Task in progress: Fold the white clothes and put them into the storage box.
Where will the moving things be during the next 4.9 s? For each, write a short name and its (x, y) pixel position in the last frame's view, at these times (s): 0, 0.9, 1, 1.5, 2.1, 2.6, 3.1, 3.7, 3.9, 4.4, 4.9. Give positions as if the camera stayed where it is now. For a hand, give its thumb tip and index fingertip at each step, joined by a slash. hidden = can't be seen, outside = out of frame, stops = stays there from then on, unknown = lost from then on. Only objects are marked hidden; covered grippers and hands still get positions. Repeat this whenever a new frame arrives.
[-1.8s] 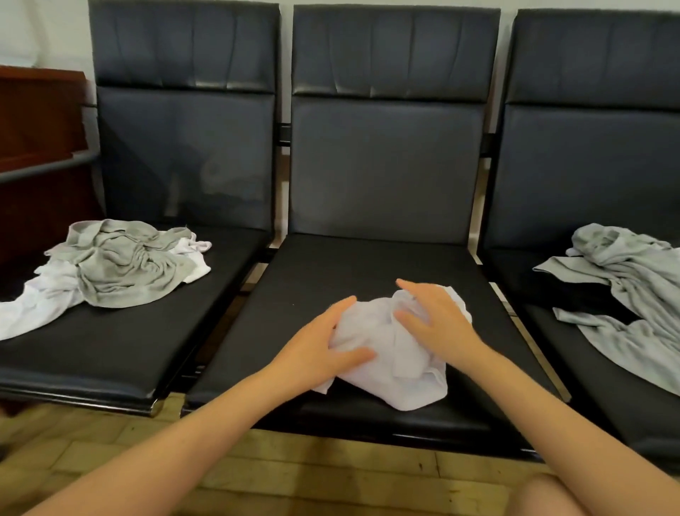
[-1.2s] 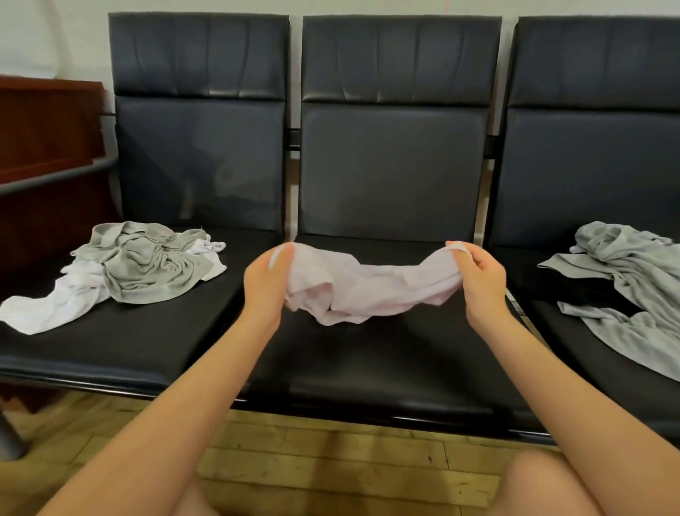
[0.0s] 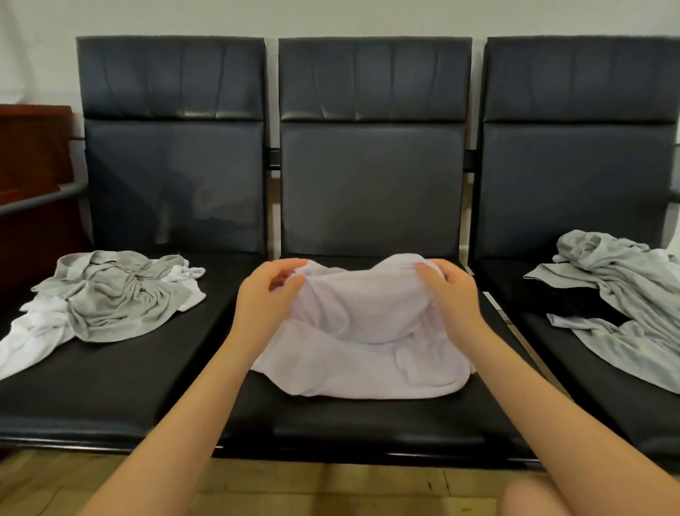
white tank top: (363, 328) (362, 363) (359, 364) (356, 352) (357, 366) (362, 350) (351, 372) (340, 378) (334, 378) (332, 380) (332, 365)
left hand: (299, 274)/(304, 258) (287, 330)/(296, 327) (285, 327)/(295, 321) (279, 313)/(289, 305) (338, 326)/(347, 314) (305, 292)/(316, 282) (332, 341)/(341, 331) (294, 415)/(322, 387) (272, 424)/(300, 389) (294, 363)/(294, 349) (281, 311)/(289, 286)
right hand: (420, 262)/(414, 263) (335, 345)/(332, 347) (349, 331)/(344, 334) (418, 317)/(416, 315) (382, 370)/(370, 356) (418, 308)/(410, 302) (372, 398)/(364, 399) (375, 373)/(374, 373) (373, 361)/(390, 389) (352, 358)/(351, 364) (387, 321)/(380, 327)

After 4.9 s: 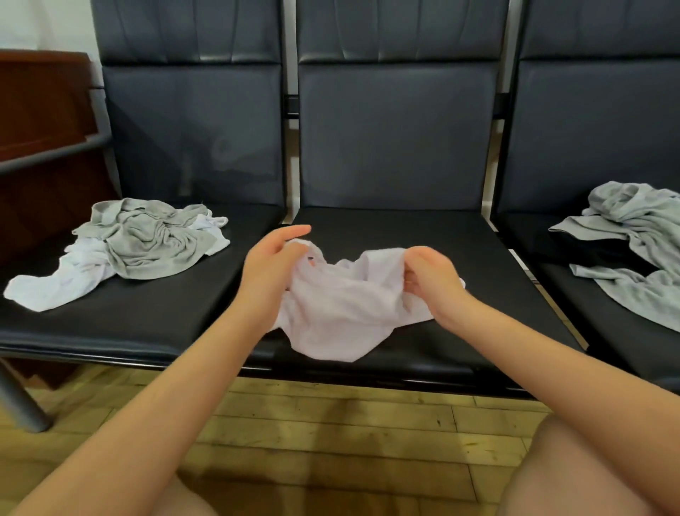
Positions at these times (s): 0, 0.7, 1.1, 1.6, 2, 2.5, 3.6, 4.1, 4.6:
white tank top: (351, 300) (351, 317) (358, 330) (360, 325) (360, 341) (366, 310) (375, 91) (379, 255) (363, 287)
left hand: (303, 246)/(310, 223) (313, 343)/(317, 299) (327, 378)/(346, 354) (316, 331)/(319, 309) (325, 408)/(345, 402) (301, 268)/(305, 240) outside (336, 142)/(335, 138) (327, 226)/(316, 223)
right hand: (405, 263)/(398, 267) (406, 282)/(390, 280) (425, 345)/(411, 301) (417, 324)/(407, 295) (437, 371)/(406, 350) (449, 250)/(431, 226) outside (448, 141)/(440, 139) (423, 230)/(422, 238)

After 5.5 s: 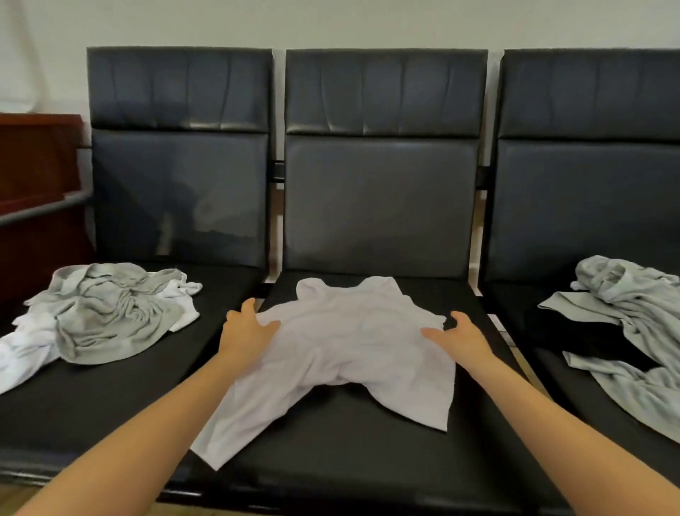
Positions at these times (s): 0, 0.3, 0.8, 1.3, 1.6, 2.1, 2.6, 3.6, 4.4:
white tank top: (345, 349) (342, 350) (342, 354) (333, 363) (352, 359) (361, 402) (383, 498) (376, 432) (387, 404)
left hand: (277, 320)/(250, 300) (272, 348)/(271, 335) (271, 374)/(266, 346) (263, 322)/(277, 312) (236, 303)/(240, 287) (257, 359)/(275, 351) (230, 424)/(229, 399) (256, 320)/(253, 322) (312, 298)/(301, 285)
right hand: (422, 329)/(454, 312) (436, 346)/(433, 331) (425, 372)/(414, 358) (418, 338)/(404, 334) (489, 305)/(481, 290) (470, 366)/(454, 352) (510, 438)/(503, 411) (446, 334)/(450, 328) (435, 305)/(438, 300)

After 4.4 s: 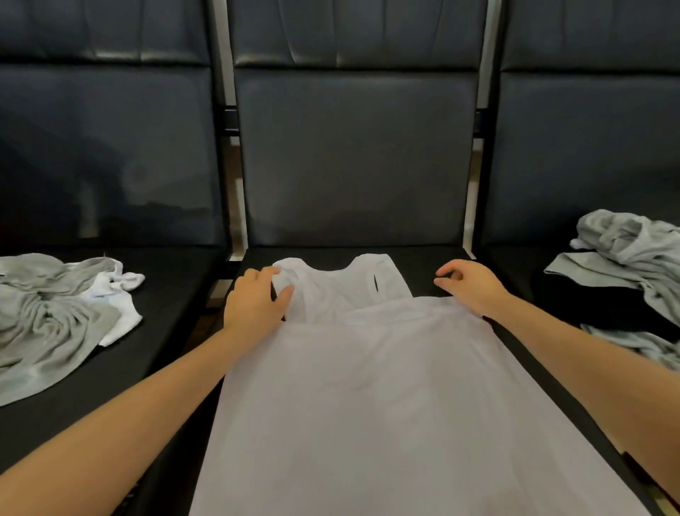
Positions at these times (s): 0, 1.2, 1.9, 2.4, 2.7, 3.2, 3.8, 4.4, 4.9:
white tank top: (388, 399) (406, 477) (386, 453) (373, 385) (364, 374) (373, 397) (380, 409) (375, 378) (388, 408)
left hand: (289, 281)/(274, 265) (312, 416)/(333, 359) (302, 332)/(288, 298) (291, 272)/(288, 268) (302, 259)/(290, 239) (338, 395)/(342, 394) outside/(366, 494) (304, 445)/(317, 411) (252, 482)/(287, 464)
right hand: (436, 280)/(438, 273) (453, 424)/(430, 379) (414, 329)/(418, 295) (405, 264)/(407, 267) (393, 249)/(404, 225) (398, 399)/(401, 406) (430, 471)/(424, 474) (491, 412)/(481, 418) (517, 431)/(497, 433)

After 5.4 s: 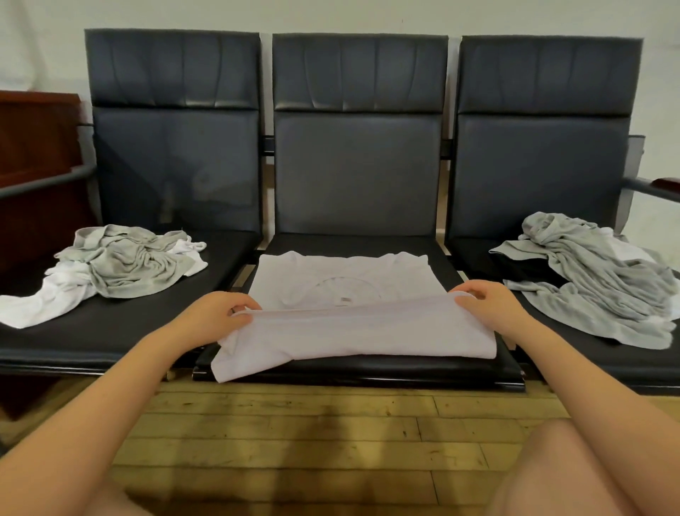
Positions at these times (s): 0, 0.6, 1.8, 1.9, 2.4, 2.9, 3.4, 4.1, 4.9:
white tank top: (353, 312) (352, 297) (351, 295) (351, 303) (343, 309) (310, 313) (316, 310) (324, 308) (323, 306)
left hand: (250, 316)/(263, 313) (257, 257)/(270, 253) (341, 302)/(336, 284) (344, 309)/(338, 290) (329, 303)/(332, 298) (283, 296)/(289, 291) (309, 283)/(302, 279) (320, 297)/(316, 285) (296, 276)/(293, 284)
right hand: (455, 295)/(447, 294) (441, 256)/(433, 254) (422, 284)/(437, 281) (427, 289)/(434, 284) (421, 273)/(423, 266) (302, 287)/(299, 276) (361, 280)/(364, 276) (381, 290)/(378, 296) (329, 260)/(327, 262)

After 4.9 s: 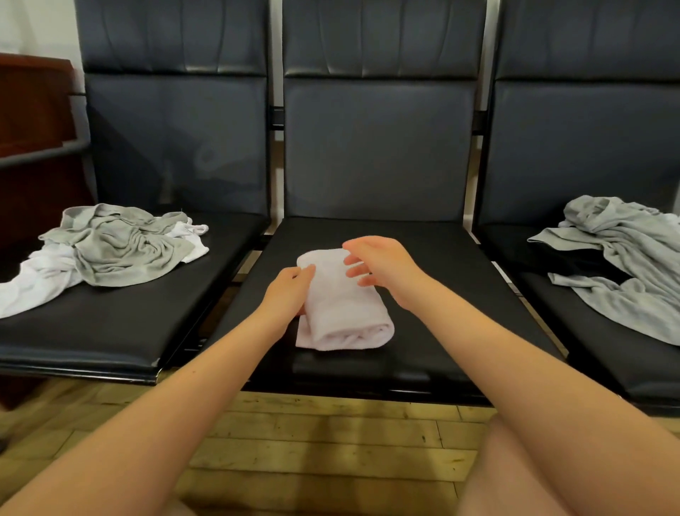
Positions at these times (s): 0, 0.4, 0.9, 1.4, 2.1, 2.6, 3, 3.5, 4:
white tank top: (340, 301) (334, 298) (331, 303) (338, 338) (373, 319) (340, 291) (58, 314) outside outside
left hand: (309, 266)/(305, 274) (297, 264)/(301, 244) (307, 286)/(300, 264) (294, 274)/(291, 254) (330, 309)/(319, 258) (278, 252)/(273, 217) outside outside outside
right hand: (349, 247)/(345, 249) (351, 285)/(363, 274) (343, 295)/(349, 288) (356, 306)/(331, 295) (401, 309)/(413, 301) (382, 258)/(380, 238) (113, 231)/(105, 213) outside outside

